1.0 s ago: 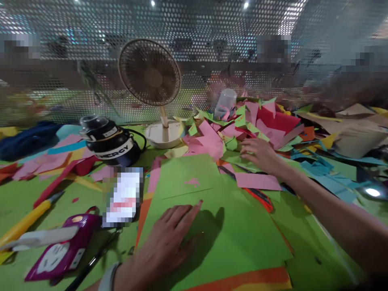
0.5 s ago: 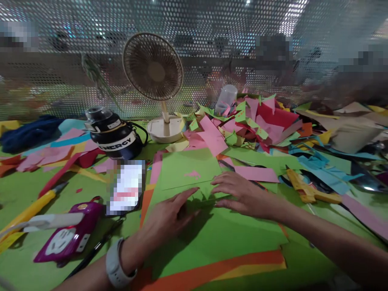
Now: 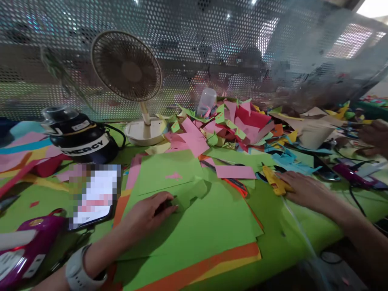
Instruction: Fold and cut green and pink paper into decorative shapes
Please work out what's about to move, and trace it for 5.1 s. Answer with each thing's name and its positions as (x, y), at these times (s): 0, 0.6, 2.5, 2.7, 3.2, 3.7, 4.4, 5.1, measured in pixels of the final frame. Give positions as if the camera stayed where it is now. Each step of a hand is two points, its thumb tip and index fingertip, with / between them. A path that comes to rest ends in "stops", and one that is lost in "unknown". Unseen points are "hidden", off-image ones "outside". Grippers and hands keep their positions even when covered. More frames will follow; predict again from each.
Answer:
yellow hot glue gun: (276, 182) (280, 172) (211, 213) (212, 213) (211, 214) (210, 216) (212, 220) (206, 230)
small folded green paper strip: (190, 192) (194, 209) (178, 210) stops
left hand: (175, 207)/(171, 207) (178, 224)/(177, 207) (171, 227)/(170, 205) stops
right hand: (289, 188)/(275, 176) (275, 180)/(272, 174) (201, 225)/(203, 221) (201, 223)/(203, 220) unknown

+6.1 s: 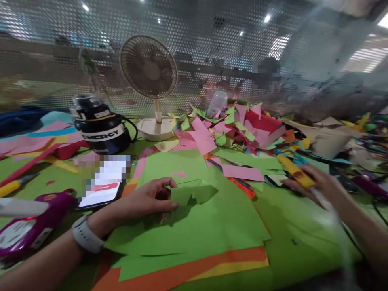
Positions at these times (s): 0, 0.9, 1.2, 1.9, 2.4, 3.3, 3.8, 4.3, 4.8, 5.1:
yellow hot glue gun: (272, 168) (271, 177) stops
small folded green paper strip: (194, 193) (190, 197) (185, 198) (184, 198) (177, 201) (174, 202) (175, 202) (178, 197) (180, 198) (181, 200)
left hand: (180, 206)/(174, 194) (177, 208)/(174, 196) (174, 213)/(172, 201) (172, 214)/(172, 201) (175, 211)/(174, 203) (174, 214)/(174, 208) (174, 216)/(176, 205) (176, 201)/(176, 197) (176, 194)/(174, 197) (176, 195)/(174, 199)

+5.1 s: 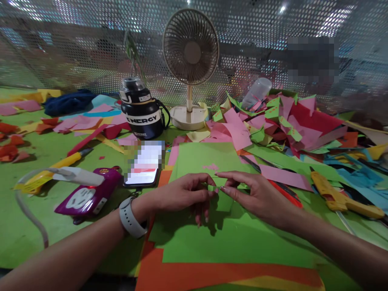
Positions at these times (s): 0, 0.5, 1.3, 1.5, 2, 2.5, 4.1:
yellow hot glue gun: (328, 192) (328, 192) (328, 192) (328, 192) (328, 192) (328, 192) (337, 166)
small folded green paper strip: (223, 198) (223, 199) (224, 201) (229, 188) (228, 179) (233, 184) (231, 176)
left hand: (222, 193)/(215, 195) (221, 197)/(216, 198) (221, 192)/(215, 200) (210, 165)/(208, 171) (222, 184)/(215, 185) (222, 184)/(212, 186) (220, 179)/(208, 182)
right hand: (225, 188)/(214, 174) (222, 188)/(213, 173) (223, 188)/(210, 173) (228, 176)/(219, 166) (229, 167)/(223, 167) (245, 155)/(246, 168) (312, 180)/(307, 181)

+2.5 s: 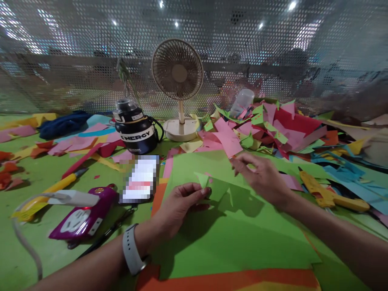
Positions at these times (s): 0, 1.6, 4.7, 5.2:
yellow hot glue gun: (316, 189) (313, 165) hidden (248, 198)
small folded green paper strip: (223, 191) (221, 183) (209, 182) (210, 181)
right hand: (232, 162)/(235, 174) (294, 180)/(292, 181) unknown

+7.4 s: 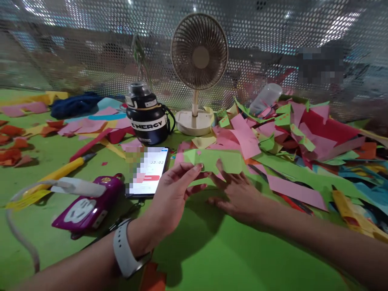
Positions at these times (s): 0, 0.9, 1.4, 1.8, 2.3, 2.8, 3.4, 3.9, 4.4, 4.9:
small folded green paper strip: (213, 160) (215, 164) (215, 167) (211, 167) (215, 180) (215, 180) (214, 181) (225, 182) stops
left hand: (203, 168)/(196, 169) (201, 165)/(192, 166) (202, 168)/(194, 169) (210, 177)/(202, 178) (219, 188)/(210, 192) (220, 188)/(211, 192) (222, 190)/(213, 193) (226, 194)/(216, 193) stops
right hand: (206, 204)/(204, 172) (220, 228)/(210, 190) (223, 209)/(210, 187) (258, 176)/(227, 170) (219, 206)/(209, 172) (221, 214)/(213, 173) (217, 210)/(211, 175) (231, 180)/(222, 160) stops

